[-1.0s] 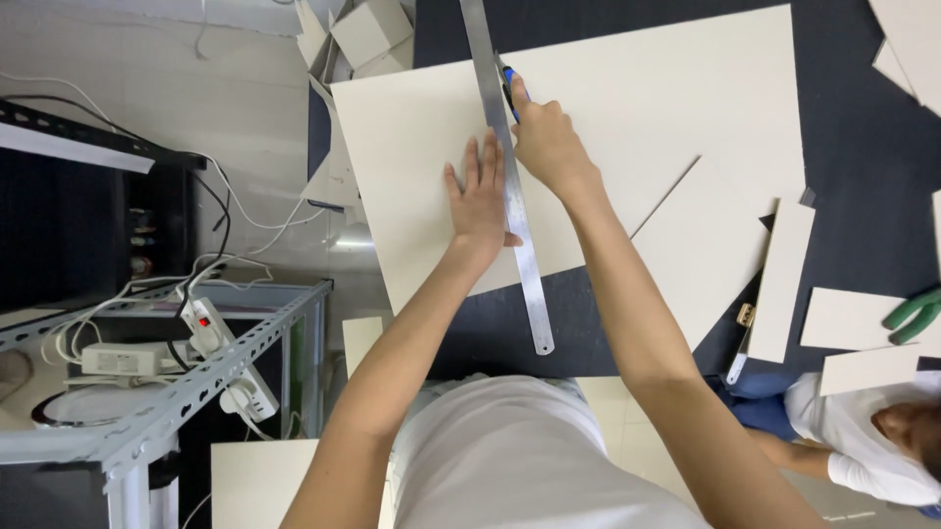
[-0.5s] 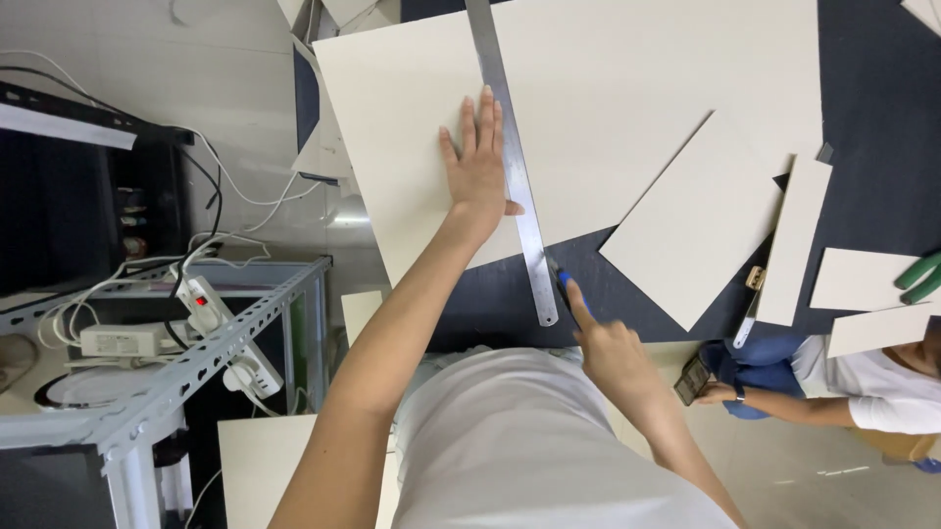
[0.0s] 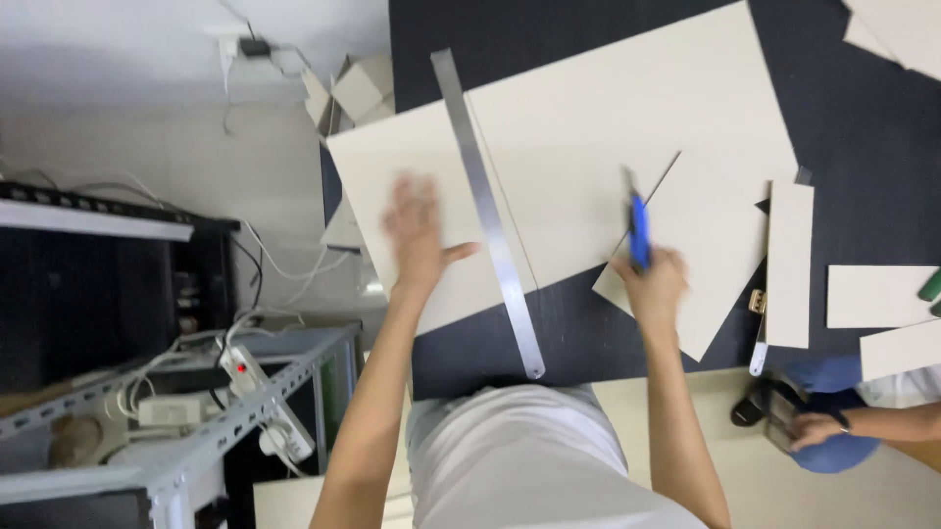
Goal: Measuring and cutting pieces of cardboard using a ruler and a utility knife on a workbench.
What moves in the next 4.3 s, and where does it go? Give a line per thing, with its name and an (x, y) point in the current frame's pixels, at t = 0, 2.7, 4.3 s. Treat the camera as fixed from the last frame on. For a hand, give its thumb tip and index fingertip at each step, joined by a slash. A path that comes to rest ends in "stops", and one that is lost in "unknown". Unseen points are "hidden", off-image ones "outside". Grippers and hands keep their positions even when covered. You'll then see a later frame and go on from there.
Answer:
blue utility knife: (637, 223) (695, 181) (688, 248)
large cardboard sheet: (617, 132) (636, 93) outside
rectangular cardboard piece: (432, 213) (380, 307) (513, 248)
squarish cardboard piece: (688, 257) (377, 303) (531, 255)
left hand: (471, 251)/(426, 186) (344, 325)/(322, 317) outside
right hand: (613, 266)/(643, 265) (643, 145)/(656, 154) (648, 276)/(669, 262)

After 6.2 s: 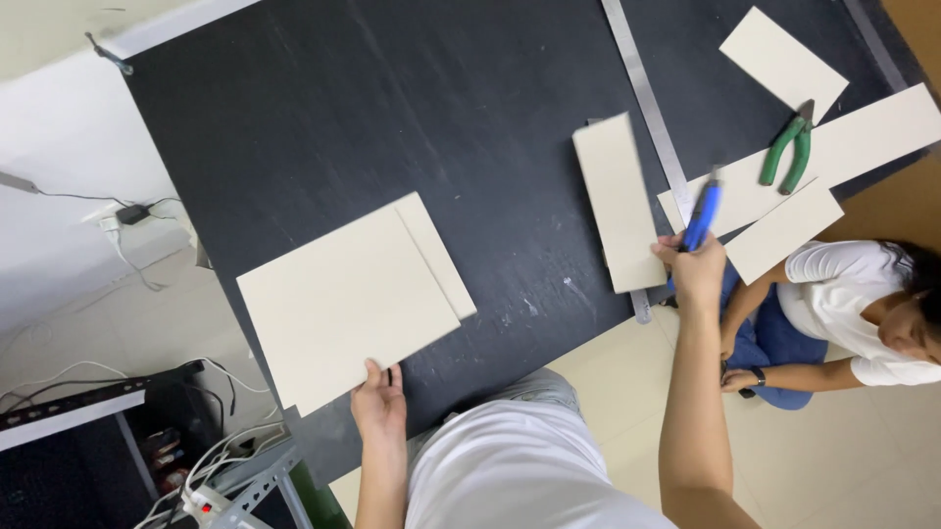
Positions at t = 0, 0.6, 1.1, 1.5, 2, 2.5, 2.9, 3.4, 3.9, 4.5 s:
blue utility knife: (703, 210) (625, 226) (453, 340) (507, 251) (520, 270) stops
short steel ruler with brass stop: (637, 294) (603, 230) (358, 332) (243, 420) (173, 461) (165, 459) (111, 504) outside stops
squarish cardboard piece: (348, 309) (333, 296) stops
narrow cardboard strip: (619, 203) (728, 185) stops
left hand: (370, 361)/(358, 355) (370, 369)/(392, 380) (399, 324)/(424, 314) (298, 381)/(328, 365) (260, 414)/(298, 394) (265, 398)/(297, 384) (227, 424)/(266, 398) (220, 457)/(259, 414) stops
right hand: (655, 249)/(678, 242) (589, 262)/(629, 257) (432, 393)/(449, 345) (512, 284)/(535, 272) (337, 401)/(368, 393) (327, 421)/(344, 405) (317, 480)/(297, 380) (316, 475)/(286, 408) (320, 473)/(293, 414) (324, 468)/(299, 415)

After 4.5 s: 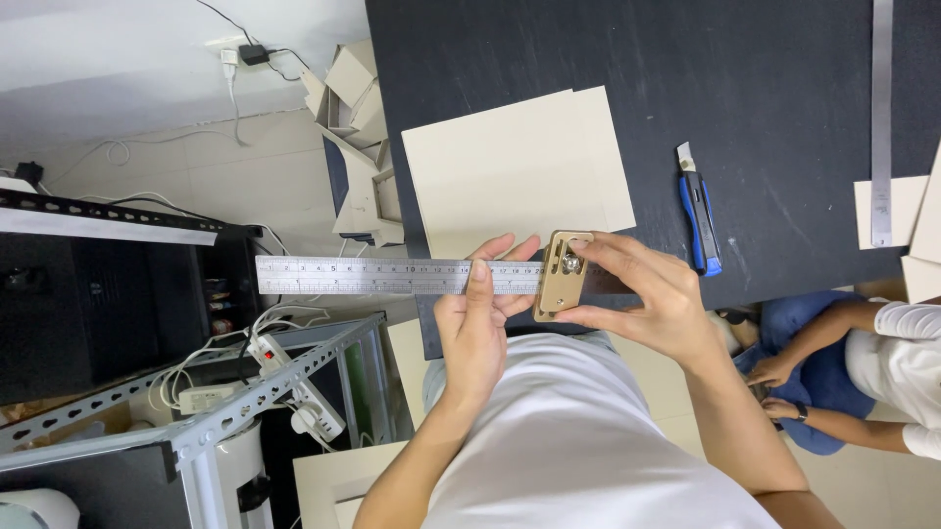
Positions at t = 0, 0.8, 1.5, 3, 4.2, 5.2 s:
blue utility knife: (698, 213) (698, 213) (698, 213) (698, 213) (698, 213) (660, 177)
short steel ruler with brass stop: (438, 276) (435, 263) (434, 264) (392, 213) (416, 166) (413, 157)
rectangular cardboard piece: (522, 173) (522, 173) (522, 173) (547, 168) outside outside
squarish cardboard piece: (503, 176) (503, 176) (503, 176) (503, 176) (470, 190) (466, 184)
left hand: (476, 265)/(511, 240) (536, 279)/(507, 238) (530, 268)/(500, 235) (404, 251)/(382, 205) (388, 176)/(371, 144) (388, 155)/(378, 138)
right hand: (560, 311)/(575, 244) (542, 310)/(547, 234) (523, 247)/(552, 256) (653, 161)/(655, 147) (505, 161)/(552, 121) (653, 184)/(669, 191)

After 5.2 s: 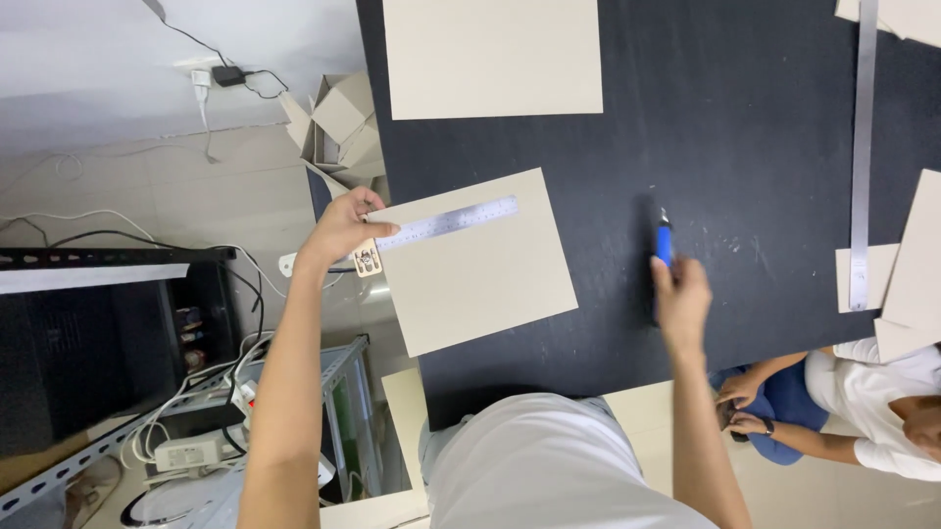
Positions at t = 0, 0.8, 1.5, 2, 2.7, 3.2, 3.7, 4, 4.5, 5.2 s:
blue utility knife: (663, 253) (535, 250) (565, 235) (537, 304) (565, 240) (760, 227) (588, 43) (593, 55) (498, 145) (571, 180)
short steel ruler with brass stop: (419, 231) (418, 236) (428, 332) (421, 326) (426, 332) (425, 327) (436, 316) (416, 318) (378, 322) (405, 257)
rectangular cardboard piece: (494, 51) (494, 51) (494, 51) (494, 51) (494, 51) (494, 51) (477, 38) (470, 31) (468, 100) (482, 266)
squarish cardboard piece: (473, 260) (466, 273) (454, 278) (438, 265) (449, 277) (660, 239) (701, 222) stops
left hand: (393, 230)/(382, 210) (391, 234)/(384, 213) (409, 336)/(371, 279) (403, 332)/(368, 300) (406, 334)/(380, 288) (405, 328)/(387, 280) (413, 322)/(394, 279) (391, 329)/(372, 289) (353, 342)/(327, 304) (383, 263)/(350, 219)
right hand: (656, 259)/(669, 264) (550, 280)/(538, 247) (539, 275)/(569, 265) (551, 337)/(540, 301) (544, 265)/(556, 255) (750, 261)/(761, 254) (538, 84)/(590, 76) (552, 90)/(577, 85) (496, 173)/(502, 132) (540, 199)/(562, 190)

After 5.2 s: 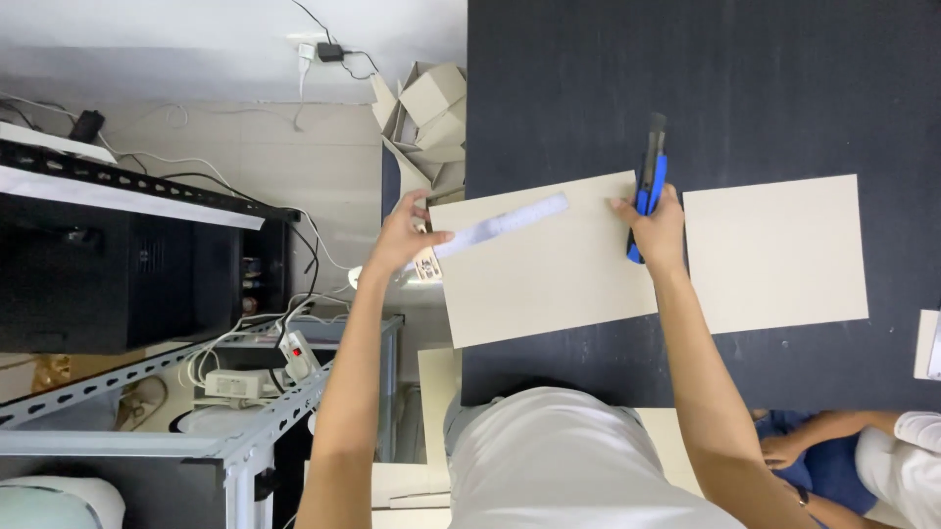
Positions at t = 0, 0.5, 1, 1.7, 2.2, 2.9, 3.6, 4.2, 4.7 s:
blue utility knife: (648, 188) (640, 195) (587, 237) (648, 273) (650, 277) (617, 356) outside outside (788, 359)
long steel ruler: (937, 341) (937, 341) (937, 341) (937, 341) (937, 341) (937, 341) outside outside (903, 415)
short steel ruler with brass stop: (470, 237) (471, 227) (472, 229) (470, 241) (489, 328) (488, 330) (632, 312) (879, 315) (879, 315)
left hand: (450, 238)/(426, 193) (454, 226)/(454, 198) (451, 226)/(454, 204) (448, 241)/(452, 209) (475, 328)/(439, 268) (472, 328)/(448, 283) (625, 323)/(631, 307) (777, 360)/(829, 340) (570, 334)/(574, 280)
right hand: (613, 202)/(636, 197) (606, 213)/(622, 213) (592, 269)/(588, 230) (620, 297)/(663, 260) (616, 299)/(662, 261) (618, 391)/(610, 346) outside (921, 347)/(932, 358) (749, 370)/(759, 357)

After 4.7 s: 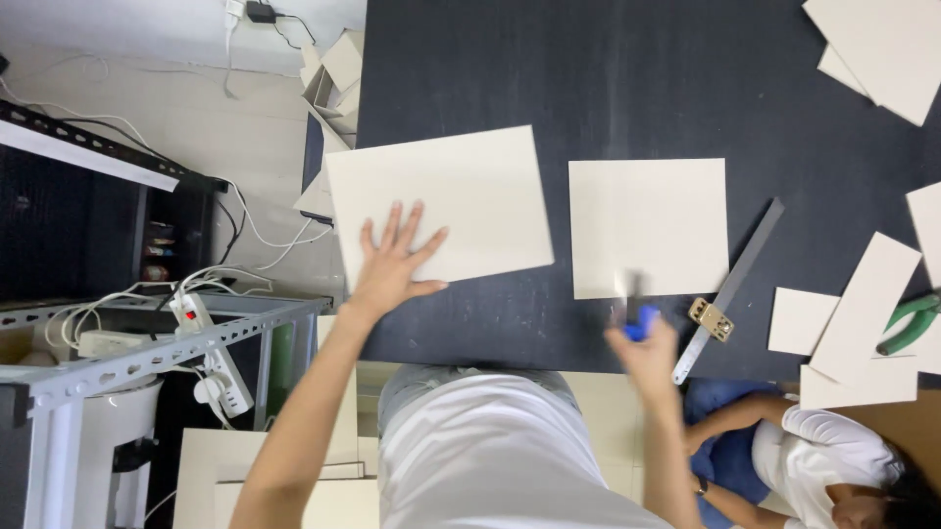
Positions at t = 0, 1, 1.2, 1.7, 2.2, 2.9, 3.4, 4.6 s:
blue utility knife: (641, 319) (524, 269) (523, 270) (525, 272) (528, 274) (526, 277) (513, 136) (489, 137)
long steel ruler: (629, 298) (474, 176) (473, 176) (476, 181) (485, 167) (483, 161) (485, 174) (485, 185)
rectangular cardboard piece: (438, 210) (456, 197) stops
left hand: (443, 287)/(449, 233) (487, 250)/(469, 166) (486, 250)/(470, 165) (487, 252)/(469, 164) (497, 251)/(480, 160) stops
right hand: (609, 330)/(617, 316) (527, 301)/(528, 263) (525, 303)/(525, 264) (526, 308)/(527, 264) (530, 314)/(523, 264) (529, 316)/(523, 266) (515, 174)/(521, 135) (498, 176)/(492, 133)

